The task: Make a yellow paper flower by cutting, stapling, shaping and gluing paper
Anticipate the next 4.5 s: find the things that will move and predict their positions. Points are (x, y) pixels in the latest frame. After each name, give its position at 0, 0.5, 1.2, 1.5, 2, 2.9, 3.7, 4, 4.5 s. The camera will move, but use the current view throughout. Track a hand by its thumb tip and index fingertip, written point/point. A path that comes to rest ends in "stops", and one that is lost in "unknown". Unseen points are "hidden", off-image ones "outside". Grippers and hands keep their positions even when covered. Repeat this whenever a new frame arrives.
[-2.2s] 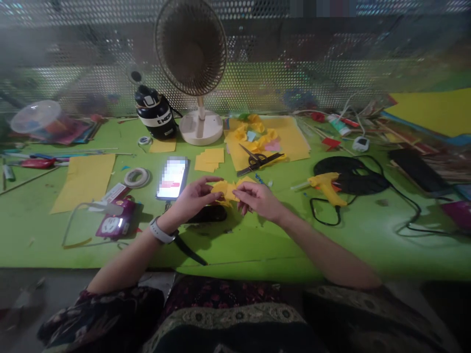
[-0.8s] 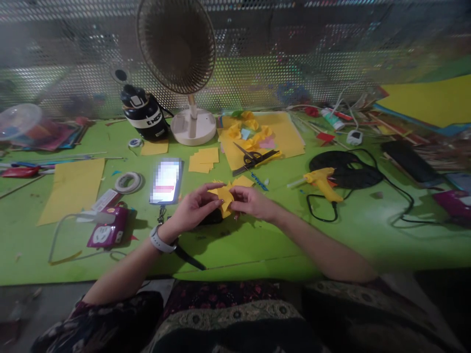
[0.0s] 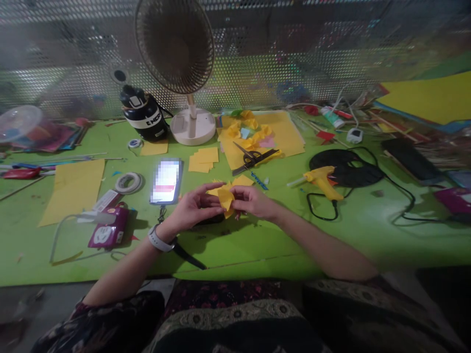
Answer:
left hand: (223, 210)/(225, 185) (225, 212)/(222, 187) (218, 198)/(220, 183) (224, 211)/(217, 179) (214, 193)/(218, 186) (217, 196)/(222, 192) stops
right hand: (226, 209)/(228, 203) (227, 209)/(225, 207) (227, 194)/(230, 202) (227, 193)/(230, 198) (226, 199)/(230, 204) (227, 197)/(230, 193) stops

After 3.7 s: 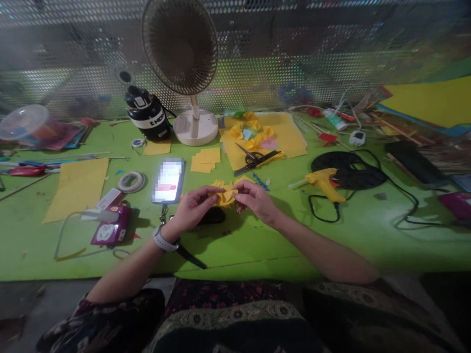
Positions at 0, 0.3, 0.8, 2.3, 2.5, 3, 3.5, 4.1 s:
left hand: (218, 196)/(224, 192) (218, 197)/(224, 193) (218, 196)/(224, 192) (221, 199)/(223, 186) (221, 199)/(223, 185) (220, 200)/(222, 183) (217, 197)/(213, 180) (213, 194)/(210, 174)
right hand: (231, 197)/(232, 195) (230, 198)/(231, 195) (229, 198)/(232, 195) (231, 198)/(228, 191) (232, 199)/(227, 195) (232, 202)/(222, 199) (224, 208)/(214, 191) (229, 203)/(222, 181)

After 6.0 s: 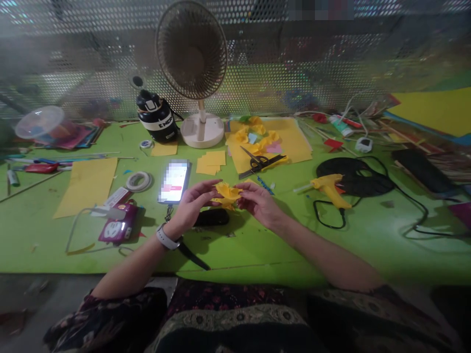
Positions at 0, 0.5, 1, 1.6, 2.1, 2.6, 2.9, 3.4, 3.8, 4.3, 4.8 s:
folded yellow paper flower: (227, 194) (227, 196) (228, 196) (229, 200) (228, 199) (230, 202) (232, 203) stops
left hand: (216, 193)/(220, 181) (221, 199)/(223, 186) (222, 195)/(224, 190) (220, 201)/(226, 195) (217, 199)/(226, 192) (218, 201)/(225, 199) (219, 204)/(228, 198) (221, 204)/(228, 198) (220, 206)/(225, 204) (222, 207)/(227, 203) (223, 209)/(232, 203)
right hand: (239, 194)/(237, 189) (238, 196)/(236, 191) (244, 191)/(237, 189) (241, 201)/(231, 196) (239, 198)/(228, 193) (238, 200)/(228, 197) (240, 199)/(230, 199) (239, 200)/(231, 198) (239, 203)/(229, 202) stops

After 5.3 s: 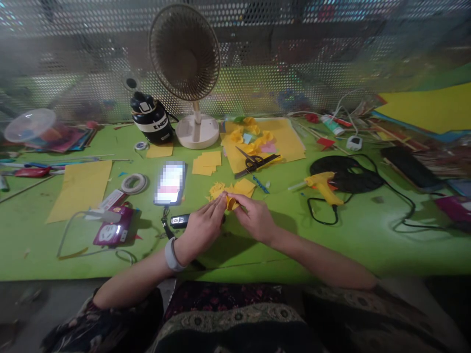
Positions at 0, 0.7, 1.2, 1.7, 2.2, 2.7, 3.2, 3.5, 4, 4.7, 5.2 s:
folded yellow paper flower: (230, 202) (227, 201) (225, 199) (229, 210) (224, 206) (226, 198) stops
left hand: (215, 211)/(231, 196) (219, 208)/(229, 193) (225, 222)/(223, 194) (234, 236)/(227, 206) (239, 237)/(225, 201) (224, 215)/(227, 186) (223, 204)/(223, 183) (224, 199)/(225, 183) (221, 201)/(224, 187) (221, 201)/(226, 190) (219, 200)/(224, 193)
right hand: (233, 204)/(223, 196) (230, 206)/(219, 201) (219, 236)/(221, 189) (216, 284)/(232, 212) (214, 267)/(229, 200) (225, 213)/(215, 190) (226, 202)/(216, 191) (225, 202)/(218, 191) (225, 205)/(219, 195) (227, 201)/(225, 195) (231, 198)/(226, 192)

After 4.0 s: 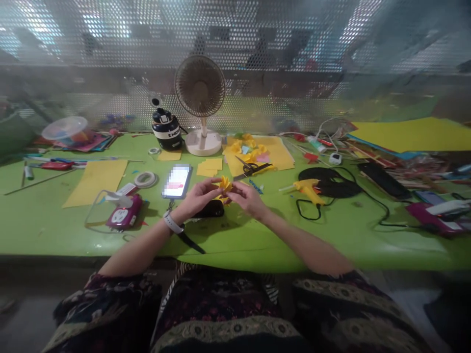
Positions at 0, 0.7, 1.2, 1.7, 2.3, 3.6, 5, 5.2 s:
left hand: (222, 190)/(225, 182) (222, 193)/(226, 186) (220, 192)/(224, 189) (217, 191)/(221, 190) (217, 187)/(216, 190) (221, 197)/(215, 193) (220, 193)/(214, 189) (219, 185)/(212, 181)
right hand: (225, 194)/(220, 188) (227, 193)/(225, 190) (230, 193)/(226, 189) (229, 192)/(227, 192) (230, 188)/(232, 193) (257, 189)/(259, 186) unknown

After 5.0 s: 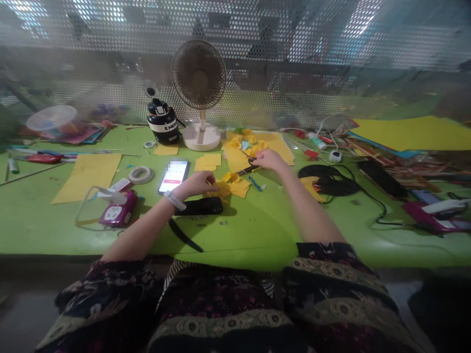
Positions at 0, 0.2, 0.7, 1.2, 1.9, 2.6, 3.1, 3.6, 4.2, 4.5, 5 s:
black-handled scissors: hidden (254, 162) (234, 184) stops
left hand: (219, 189)/(213, 185) (218, 182)/(211, 177) (217, 175)/(215, 175) (212, 167)/(209, 172) (216, 170)/(211, 176) stops

